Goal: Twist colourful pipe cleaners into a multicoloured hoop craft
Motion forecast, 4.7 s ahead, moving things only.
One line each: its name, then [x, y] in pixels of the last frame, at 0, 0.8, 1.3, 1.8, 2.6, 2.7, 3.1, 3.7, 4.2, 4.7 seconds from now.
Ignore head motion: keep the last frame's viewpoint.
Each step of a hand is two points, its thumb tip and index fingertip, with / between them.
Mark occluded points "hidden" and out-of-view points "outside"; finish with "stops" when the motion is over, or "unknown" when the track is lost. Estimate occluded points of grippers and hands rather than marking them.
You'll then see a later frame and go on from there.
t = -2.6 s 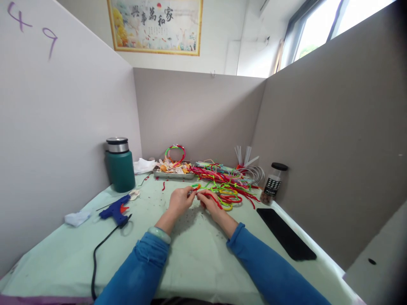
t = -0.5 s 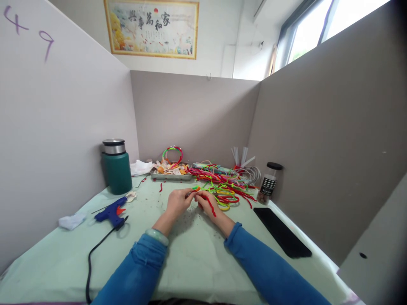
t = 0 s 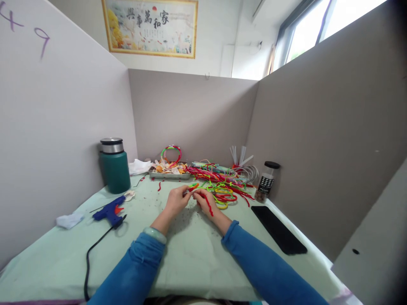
right hand: [194, 194]/[194, 197] [193, 193]/[193, 196] [202, 187]/[200, 183] [200, 187]/[197, 195] [197, 190]/[198, 193] [197, 190]/[198, 192] [197, 188]/[199, 192] [196, 190]/[196, 190] [196, 190]/[196, 191] [199, 187]/[198, 191]

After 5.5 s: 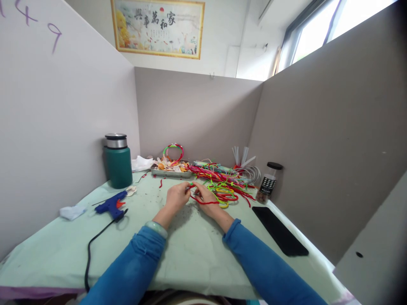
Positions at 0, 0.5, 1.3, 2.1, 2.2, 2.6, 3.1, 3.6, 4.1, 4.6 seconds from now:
left hand: [187, 191]/[190, 188] [188, 189]/[191, 185] [192, 192]/[197, 184] [194, 194]/[195, 192] [194, 194]/[195, 199] [192, 190]/[196, 193] [193, 188]/[194, 190] [192, 187]/[192, 189] [191, 188]/[190, 188] [189, 188]/[190, 186]
right hand: [198, 197]/[192, 183] [195, 194]/[192, 185] [199, 188]/[194, 187] [197, 187]/[198, 192] [197, 187]/[198, 192] [197, 187]/[198, 191] [197, 188]/[198, 190] [199, 186]/[201, 192] [199, 187]/[201, 192] [195, 192]/[195, 189]

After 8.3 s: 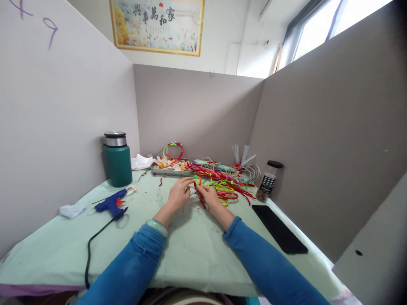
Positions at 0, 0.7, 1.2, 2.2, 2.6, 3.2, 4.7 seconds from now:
left hand: [188, 188]/[196, 182] [192, 187]/[194, 190] [196, 188]/[197, 189] [193, 190]/[196, 192] [191, 190]/[195, 192] [193, 190]/[195, 192] [192, 189]/[193, 188]
right hand: [197, 185]/[198, 192] [196, 186]/[198, 193] [200, 184]/[201, 190] [195, 191]/[196, 188] [193, 193]/[194, 195] [198, 189]/[197, 192] [198, 186]/[200, 185]

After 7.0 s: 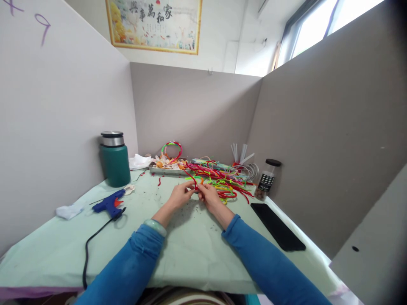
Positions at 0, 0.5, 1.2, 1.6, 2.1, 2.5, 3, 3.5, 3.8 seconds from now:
left hand: [195, 190]/[197, 185] [195, 190]/[195, 189] [190, 189]/[195, 189] [191, 187]/[193, 188] [192, 187]/[192, 189] [189, 181]/[190, 183] [192, 186]/[194, 185] [194, 190]/[196, 188] [196, 192]/[195, 199]

